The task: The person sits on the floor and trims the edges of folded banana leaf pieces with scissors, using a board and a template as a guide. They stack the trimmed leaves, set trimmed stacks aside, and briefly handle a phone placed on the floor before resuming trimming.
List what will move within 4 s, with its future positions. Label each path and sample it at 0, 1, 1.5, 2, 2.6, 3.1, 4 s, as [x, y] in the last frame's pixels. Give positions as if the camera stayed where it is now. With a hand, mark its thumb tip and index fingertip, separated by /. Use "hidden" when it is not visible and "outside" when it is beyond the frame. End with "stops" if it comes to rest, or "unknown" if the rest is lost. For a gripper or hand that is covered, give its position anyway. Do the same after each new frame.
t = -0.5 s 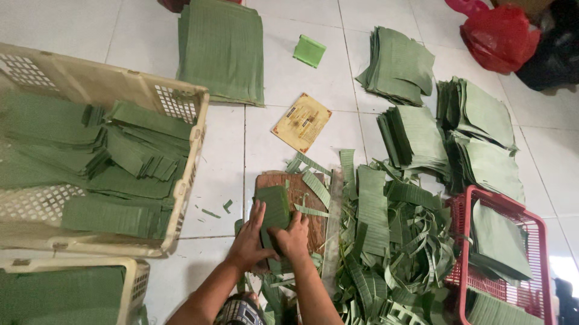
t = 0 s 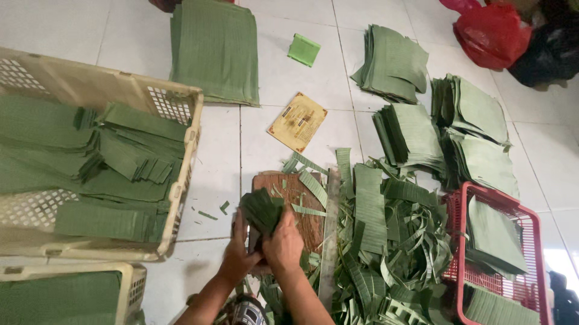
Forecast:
stack of trimmed banana leaf pieces: [262, 213] [230, 224] outside [97, 266] hidden hidden hidden
long banana leaf offcut strip: [370, 208] [370, 208] [370, 208] [370, 208] [370, 208] [363, 202] [358, 187]
left hand: [262, 252]/[236, 210] [201, 216]/[200, 200] outside [74, 268]/[77, 287] [224, 268]/[202, 271] [270, 210]/[249, 177] [258, 222]/[244, 204]
right hand: [269, 231]/[287, 206] [274, 222]/[284, 180] [321, 215]/[330, 196] [314, 236]/[322, 213] [343, 227]/[345, 220] [359, 213]/[369, 210] [351, 186]/[369, 186]

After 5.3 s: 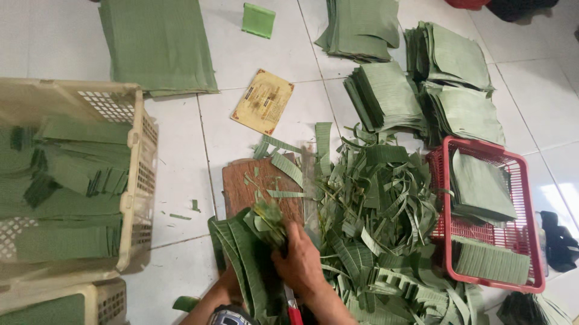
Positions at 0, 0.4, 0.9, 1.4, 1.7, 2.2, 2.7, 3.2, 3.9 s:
long banana leaf offcut strip: [254, 248] [261, 246] [256, 238] [262, 226] [270, 212] [268, 214] [317, 161] [326, 151] [326, 151]
wide rectangular banana leaf piece: [234, 255] [242, 253] [237, 246] [236, 242] [221, 244] [223, 240] [186, 225] [188, 229] hidden
left hand: [256, 241]/[271, 223] [263, 226]/[280, 212] [258, 238]/[268, 236] [249, 224]/[263, 228] [227, 211]/[248, 211] [219, 209]/[250, 207] [183, 219]/[176, 212] [180, 227]/[150, 210] [228, 164]/[175, 160]
right hand: [274, 247]/[284, 222] [304, 241]/[316, 214] [270, 250]/[272, 226] [273, 227]/[277, 221] [289, 212]/[292, 208] [286, 219]/[289, 210] [320, 165]/[324, 155] [336, 148]/[351, 136] [240, 160]/[239, 155]

